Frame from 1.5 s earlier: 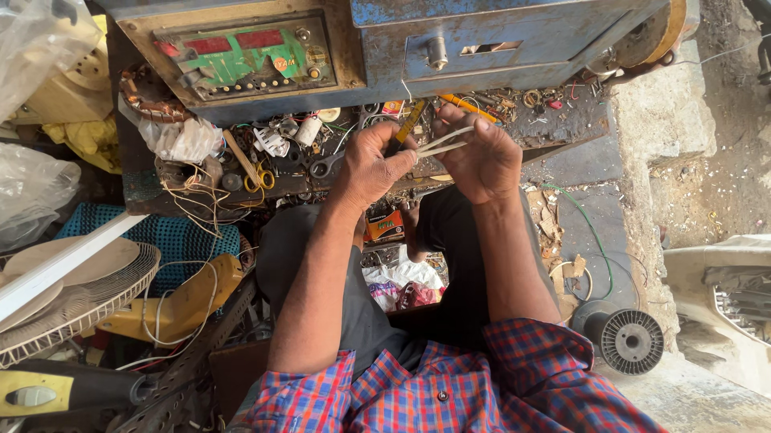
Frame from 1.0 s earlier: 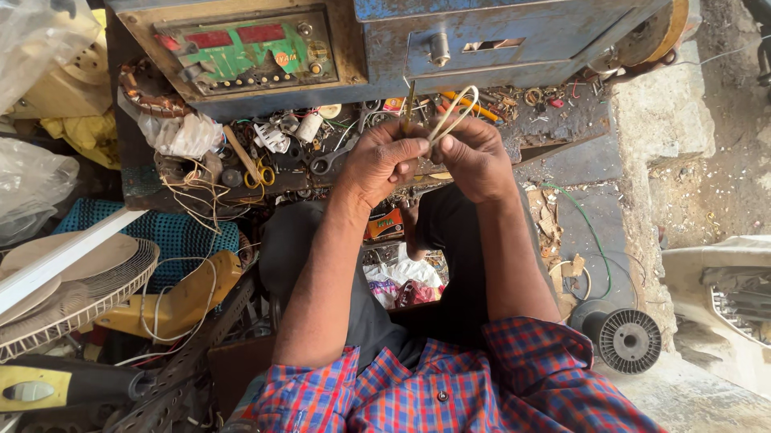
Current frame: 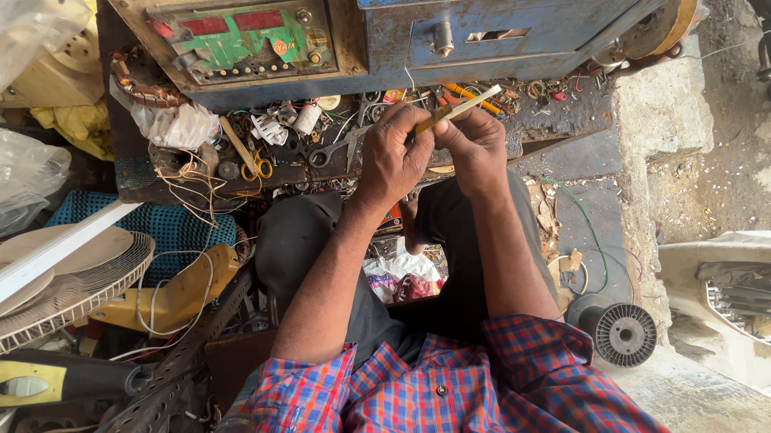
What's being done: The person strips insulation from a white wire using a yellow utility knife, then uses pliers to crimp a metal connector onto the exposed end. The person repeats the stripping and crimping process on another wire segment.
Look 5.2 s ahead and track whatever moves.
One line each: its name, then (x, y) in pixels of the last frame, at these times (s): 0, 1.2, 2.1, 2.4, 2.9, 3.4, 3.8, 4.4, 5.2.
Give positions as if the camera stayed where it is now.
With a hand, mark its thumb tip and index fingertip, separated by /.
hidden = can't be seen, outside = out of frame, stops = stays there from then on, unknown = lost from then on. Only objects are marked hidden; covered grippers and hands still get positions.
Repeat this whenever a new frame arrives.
yellow utility knife: (431, 120) (360, 89) (423, 102) (419, 98) (386, 92) (414, 103) (411, 98) (407, 104) (391, 92)
folded white wire: (469, 105) (428, 108) (446, 89) (420, 109) (473, 77) (438, 94) (434, 95) (425, 99) (397, 115)
left hand: (430, 127)/(428, 123) (393, 101)/(394, 101) (410, 117)/(410, 109) (403, 112)/(405, 108) (376, 106)/(380, 102) (402, 111)/(404, 102) (394, 107)/(397, 100) (388, 108)/(391, 97) (373, 105)/(371, 94)
right hand: (440, 126)/(440, 115) (450, 119)/(449, 107) (441, 117)/(442, 104) (423, 128)/(427, 121) (478, 97)/(475, 92) (447, 112)/(441, 108) (445, 115)/(437, 113) (441, 119)/(436, 120) (404, 141)/(411, 131)

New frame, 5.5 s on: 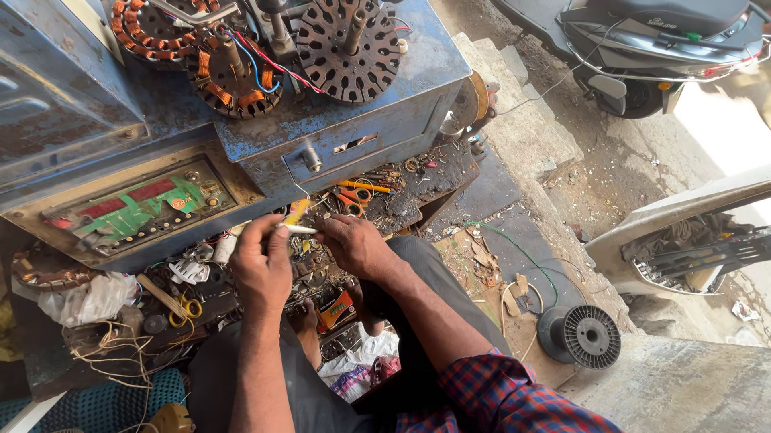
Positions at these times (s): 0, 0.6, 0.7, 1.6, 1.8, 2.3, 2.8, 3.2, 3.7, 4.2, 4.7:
yellow utility knife: (295, 213) (229, 220) (237, 216) (269, 211) (271, 209) (284, 214) (280, 215) (280, 216) (281, 216) (301, 210) (286, 205)
folded white wire: (299, 230) (303, 222) (296, 232) (316, 220) (315, 218) (321, 219) (319, 221) (319, 221) (316, 223) (311, 223) (303, 223)
left hand: (284, 228)/(278, 220) (230, 235)/(213, 215) (247, 233)/(231, 213) (280, 227)/(278, 226) (283, 225)/(281, 224) (296, 231)/(293, 227) (298, 232)/(291, 230) (296, 231)/(291, 231) (296, 229)/(290, 232) (315, 231)/(313, 224) (293, 222)/(301, 221)
right hand: (321, 237)/(320, 226) (326, 228)/(323, 219) (320, 236)/(316, 225) (341, 225)/(338, 206) (341, 220)/(337, 204) (344, 217)/(337, 202) (352, 208)/(337, 202) (341, 219)/(334, 205) (339, 217)/(335, 209) (341, 219)/(339, 205) (336, 223)/(336, 213)

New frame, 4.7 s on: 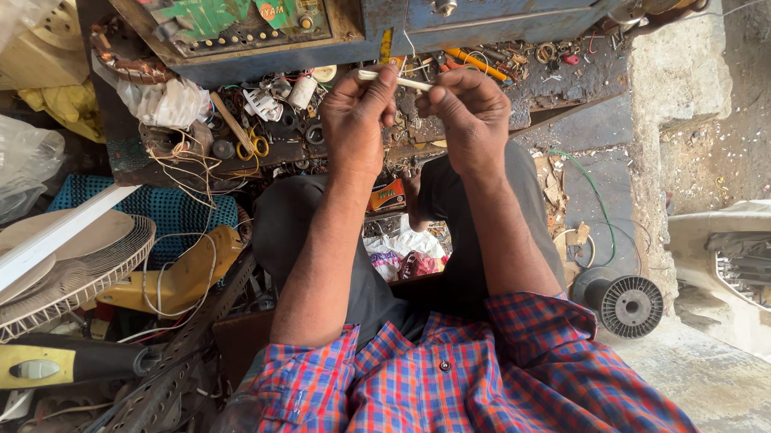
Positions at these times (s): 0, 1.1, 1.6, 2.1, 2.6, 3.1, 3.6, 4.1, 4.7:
yellow utility knife: (385, 48) (384, 63) (387, 64) (375, 61) (371, 61) (414, 85) (410, 84) (405, 81) (411, 71)
folded white wire: (399, 81) (389, 99) (392, 100) (387, 106) (375, 93) (408, 108) (418, 98) (414, 101) (428, 96)
left hand: (388, 75)/(396, 77) (393, 80)/(380, 94) (397, 82)/(382, 94) (385, 75)/(374, 87) (391, 97)/(374, 93) (416, 119)/(415, 106) (412, 119)/(413, 105) (410, 114)/(409, 101) (410, 110)/(412, 92)
right hand: (438, 93)/(443, 81) (395, 124)/(400, 108) (397, 118)/(399, 109) (397, 134)/(399, 104) (400, 130)/(387, 112) (408, 112)/(401, 99) (420, 107)/(410, 85) (425, 94)/(414, 90) (429, 104)/(432, 77)

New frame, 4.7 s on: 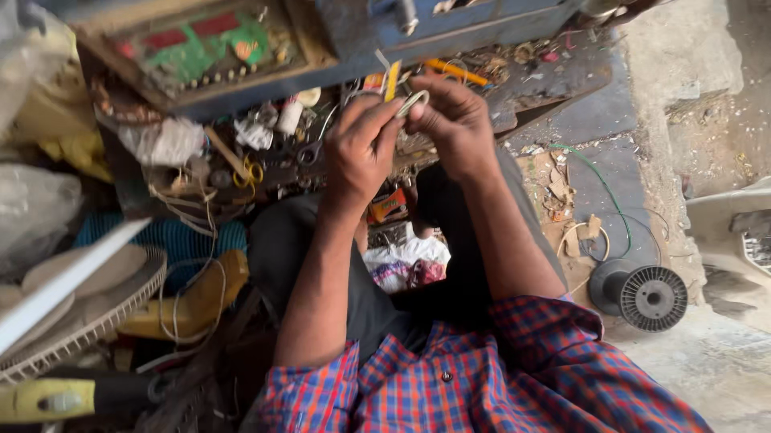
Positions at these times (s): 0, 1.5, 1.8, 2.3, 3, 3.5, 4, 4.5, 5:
yellow utility knife: (392, 82) (385, 75) (386, 79) (381, 76) (375, 74) (374, 77) (382, 76) stops
folded white wire: (412, 103) (405, 98) (400, 103) (399, 100) (392, 107) (389, 113) (400, 105) (398, 107) (404, 106)
left hand: (396, 119)/(395, 101) (392, 105)/(390, 97) (391, 105)/(390, 100) (390, 104)/(386, 99) (380, 99)/(374, 99) (384, 103)/(378, 101) (390, 104)/(394, 92) (393, 108)/(396, 92) (397, 107)/(396, 93)
right hand: (415, 111)/(416, 84) (418, 104)/(413, 86) (418, 102)/(414, 95) (408, 107)/(408, 94) (412, 113)/(394, 103) (403, 124)/(395, 108) (405, 114)/(406, 96) (408, 111)/(408, 99) (407, 113)/(411, 100)

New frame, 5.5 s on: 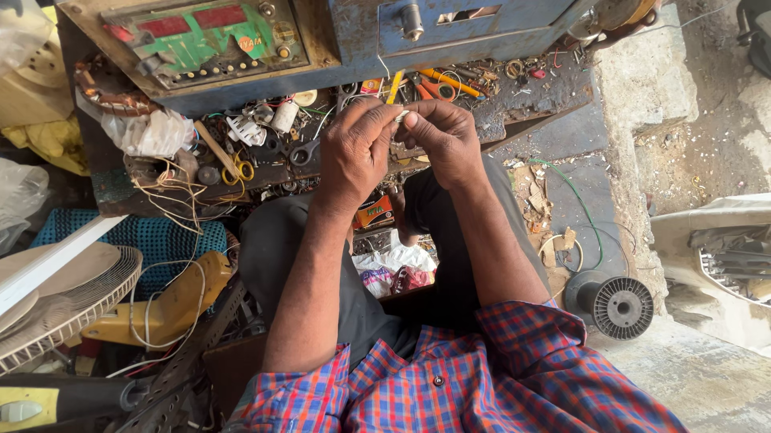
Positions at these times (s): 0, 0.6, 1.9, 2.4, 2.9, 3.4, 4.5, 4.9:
yellow utility knife: (394, 88) (384, 94) (332, 86) (354, 81) (349, 81) (325, 107) (308, 118) (308, 118)
left hand: (396, 120)/(396, 106) (397, 119)/(390, 111) (363, 110)/(354, 107) (379, 109)/(371, 107) (374, 103)/(370, 96) (324, 123)/(323, 106) (361, 121)/(363, 130) (367, 125)/(367, 120)
right hand: (410, 117)/(401, 117) (405, 129)/(400, 116) (498, 21)/(500, 9) (535, 31)/(506, 8) (534, 20)/(514, 6) (504, 30)/(496, 23) (462, 53)/(452, 49) (441, 62)/(432, 60)

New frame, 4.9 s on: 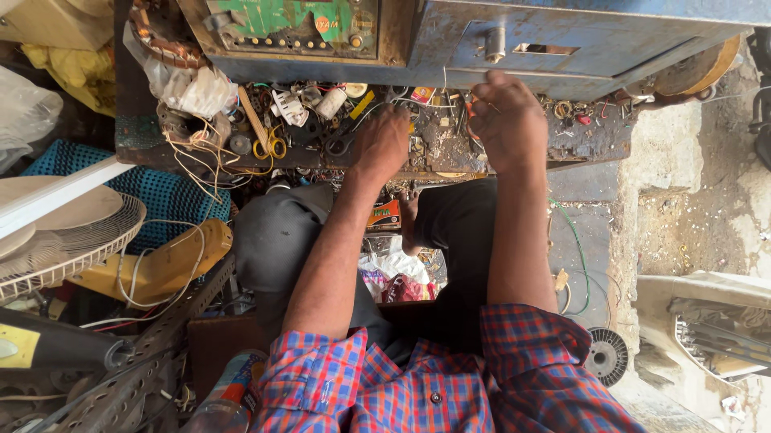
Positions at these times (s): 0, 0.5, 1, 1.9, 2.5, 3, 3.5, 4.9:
thin wire with blue end: (412, 102) (424, 102) (426, 103) (431, 94) (447, 80) (446, 82) (293, 57) (405, 62)
short yellow sleeve: hidden hidden hidden (446, 98) (467, 90) (471, 88) (685, 112) hidden
left hand: (400, 123)/(401, 119) (422, 106)/(418, 75) (413, 93)/(406, 86) (423, 87)/(413, 87) (436, 80)/(425, 79) (432, 77)/(424, 76) (269, 50)/(260, 53) (378, 74)/(373, 68)
right hand: (498, 82)/(489, 77) (445, 95)/(441, 94) (453, 92)/(451, 96) (463, 84)/(452, 103) (492, 81)/(476, 99) (504, 82)/(485, 99) (694, 109)/(670, 110) (529, 104)/(520, 116)

